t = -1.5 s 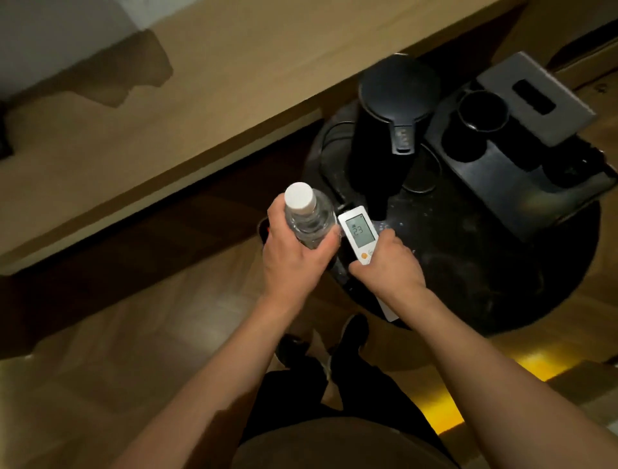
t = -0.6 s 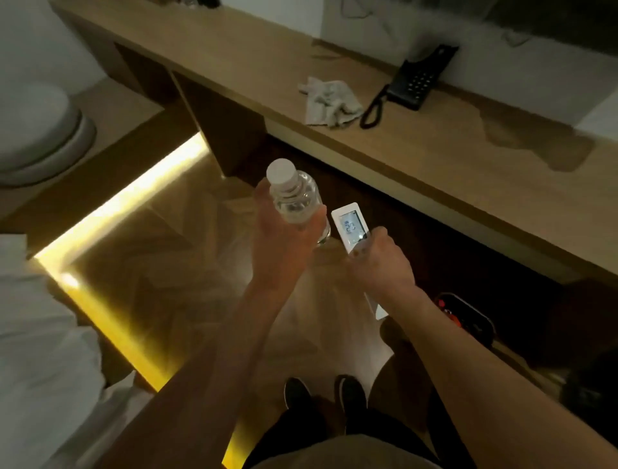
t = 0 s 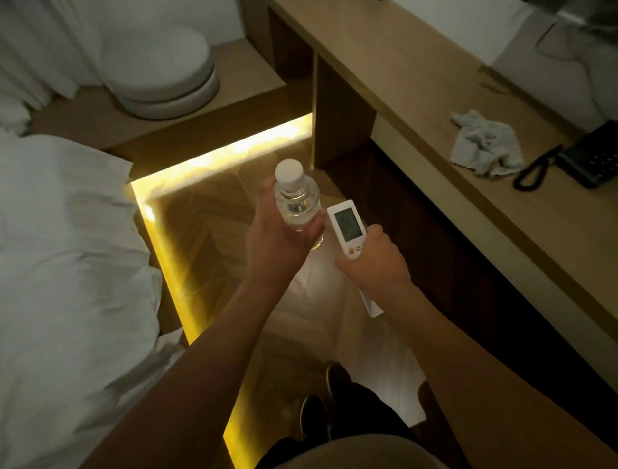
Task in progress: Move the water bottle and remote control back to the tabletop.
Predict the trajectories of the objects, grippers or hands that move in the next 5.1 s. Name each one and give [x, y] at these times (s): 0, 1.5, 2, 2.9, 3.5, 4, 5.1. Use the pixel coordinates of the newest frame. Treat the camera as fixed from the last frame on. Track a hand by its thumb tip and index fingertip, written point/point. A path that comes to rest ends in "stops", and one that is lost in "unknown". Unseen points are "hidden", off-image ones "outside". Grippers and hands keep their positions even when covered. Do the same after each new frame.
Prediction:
clear water bottle with white cap: [297, 200] outside outside outside outside outside outside
white remote control: [359, 259] [230, 4] outside outside outside outside outside
left hand: [324, 213]/[281, 176] outside outside outside outside outside outside
right hand: [337, 257]/[362, 237] [228, 24]/[244, 13] outside outside outside outside outside/[369, 1]

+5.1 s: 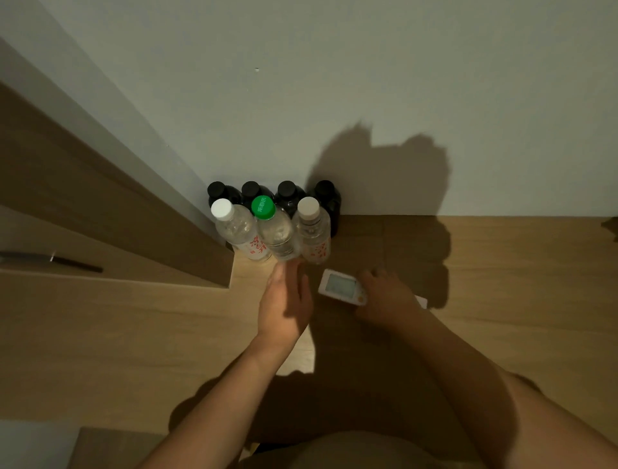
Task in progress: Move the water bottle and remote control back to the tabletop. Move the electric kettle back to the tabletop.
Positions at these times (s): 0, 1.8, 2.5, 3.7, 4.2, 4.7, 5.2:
white remote control: [372, 295] [278, 276] stops
left hand: [306, 272]/[306, 261] [323, 300]/[327, 284] [559, 406]/[573, 371] outside unknown
right hand: [356, 308]/[357, 276] [368, 313]/[381, 283] outside outside unknown

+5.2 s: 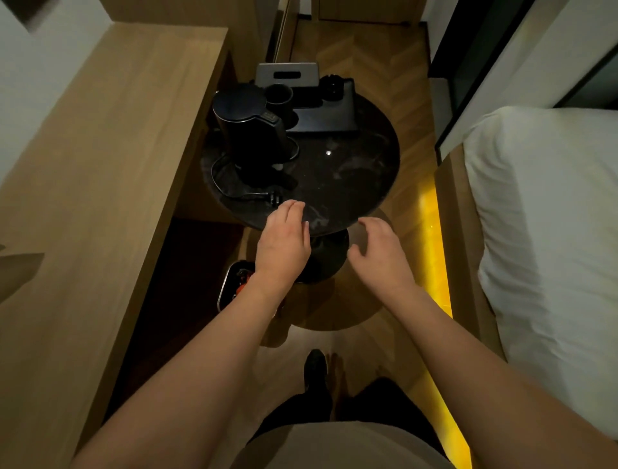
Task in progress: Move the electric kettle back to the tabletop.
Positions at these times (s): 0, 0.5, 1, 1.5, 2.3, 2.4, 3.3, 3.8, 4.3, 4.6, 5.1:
black electric kettle: [247, 129] [247, 129] [246, 129] [254, 107] [305, 107] [304, 106] [170, 146] [76, 360] outside outside hidden
round black kettle base with cord: hidden hidden hidden [255, 134] [264, 130] [264, 130] [153, 182] [110, 453] outside outside hidden
left hand: [305, 223]/[299, 201] [266, 176]/[256, 171] [227, 170]/[216, 165] [219, 154]/[211, 148] [273, 162]/[246, 145] [271, 162]/[246, 149] [165, 208]/[103, 230] [126, 421]/outside outside unknown
right hand: [349, 244]/[359, 213] [335, 169]/[338, 153] [260, 130]/[268, 111] [263, 101]/[276, 99] [308, 89]/[323, 94] [307, 87]/[321, 93] [165, 118]/[177, 119] [38, 355]/[46, 337] outside unknown

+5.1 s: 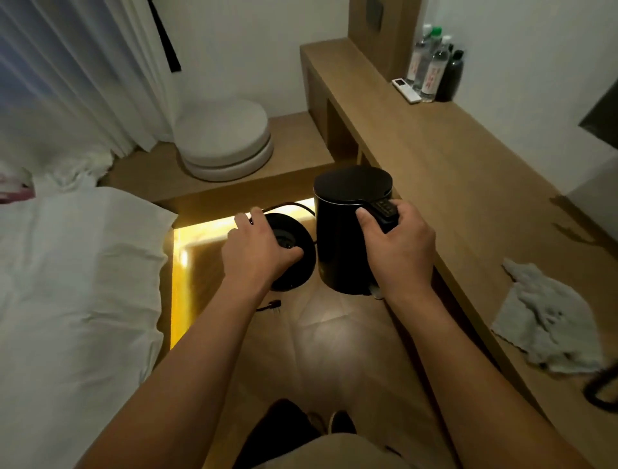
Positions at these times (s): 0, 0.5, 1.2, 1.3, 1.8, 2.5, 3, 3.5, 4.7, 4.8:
black electric kettle: [352, 228] [298, 124] [271, 52] [271, 43] [278, 14] [337, 19] [420, 30] [469, 48] [481, 59] [480, 53]
round black kettle base with cord: [282, 250] [252, 157] [238, 82] [238, 73] [250, 44] [308, 32] [387, 27] [456, 13] [448, 96] [447, 90]
left hand: [299, 249]/[257, 213] [267, 160]/[235, 132] [250, 89]/[230, 70] [249, 80]/[230, 62] [261, 56]/[250, 43] [320, 52]/[322, 39] [400, 45]/[405, 30] [469, 27]/[470, 29] [445, 107]/[456, 104] [439, 99]/[447, 98]
right hand: [361, 209]/[376, 202] [304, 106]/[317, 106] [275, 37]/[288, 38] [275, 29]/[288, 31] [282, 4]/[292, 4] [344, 10]/[352, 9] [428, 19]/[438, 25] [479, 37]/[492, 46] [486, 53]/[494, 63] [485, 47]/[495, 55]

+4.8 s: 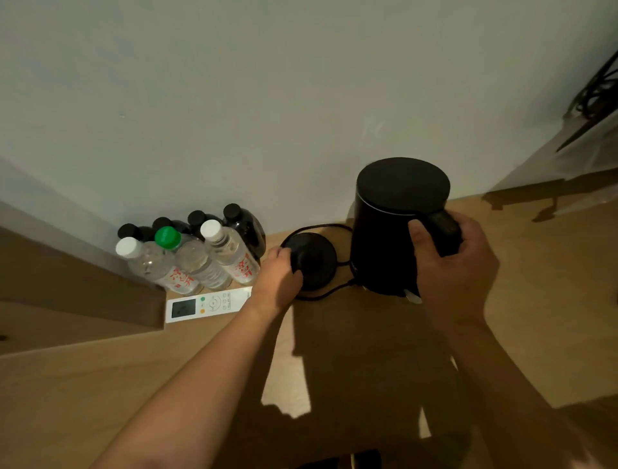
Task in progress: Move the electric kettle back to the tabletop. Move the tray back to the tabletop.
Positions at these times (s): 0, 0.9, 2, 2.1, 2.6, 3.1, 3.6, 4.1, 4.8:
black electric kettle: [396, 226] [307, 216] [299, 230] [296, 232] [300, 226] [304, 238] [302, 238] [312, 242] [465, 372]
round black kettle base with cord: [309, 261] [297, 266] [309, 282] stops
left hand: [298, 270]/[292, 252] [273, 280]/[285, 277] [277, 206]/[272, 207] [274, 211]/[269, 212] [286, 203]/[281, 209] [289, 214]/[283, 221] [282, 217]/[275, 212] [279, 224]/[254, 206] outside
right hand: [417, 222]/[434, 211] [338, 220]/[353, 207] [316, 245]/[329, 230] [315, 248]/[328, 231] [318, 248]/[334, 236] [327, 256]/[340, 238] [328, 256]/[336, 239] [332, 265]/[344, 235] outside

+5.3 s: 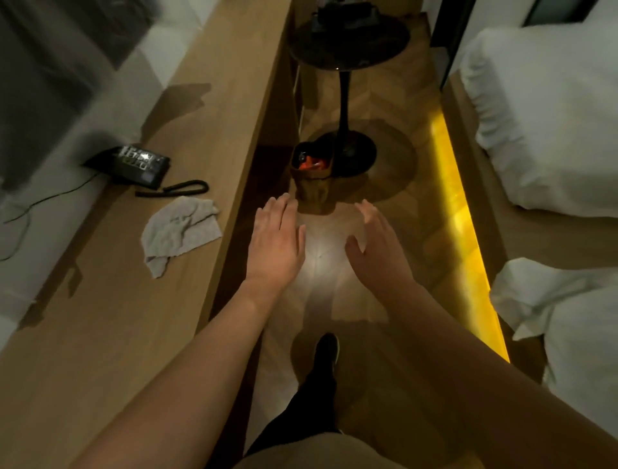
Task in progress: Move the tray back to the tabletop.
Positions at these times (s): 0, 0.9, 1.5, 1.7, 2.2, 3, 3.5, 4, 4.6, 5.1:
black tray with tissue box, cup and ashtray: [346, 21] [346, 21] [346, 21] [346, 21] [346, 21] [345, 27] [346, 27] [341, 18] [312, 21] [297, 62]
left hand: [302, 226]/[293, 203] [378, 64]/[374, 52] [374, 24]/[370, 14] [370, 18]/[366, 8] [349, 5]/[340, 4] [312, 13]/[308, 25] outside/[315, 20] outside/[310, 14] outside/[282, 22] [281, 52]/[284, 66]
right hand: [347, 235]/[356, 203] [417, 65]/[426, 43] [400, 20]/[405, 4] [394, 11]/outside [385, 0]/outside [371, 14]/[379, 17] [376, 15]/[385, 23] [370, 0]/[375, 7] outside/[329, 5] [285, 32]/[287, 39]

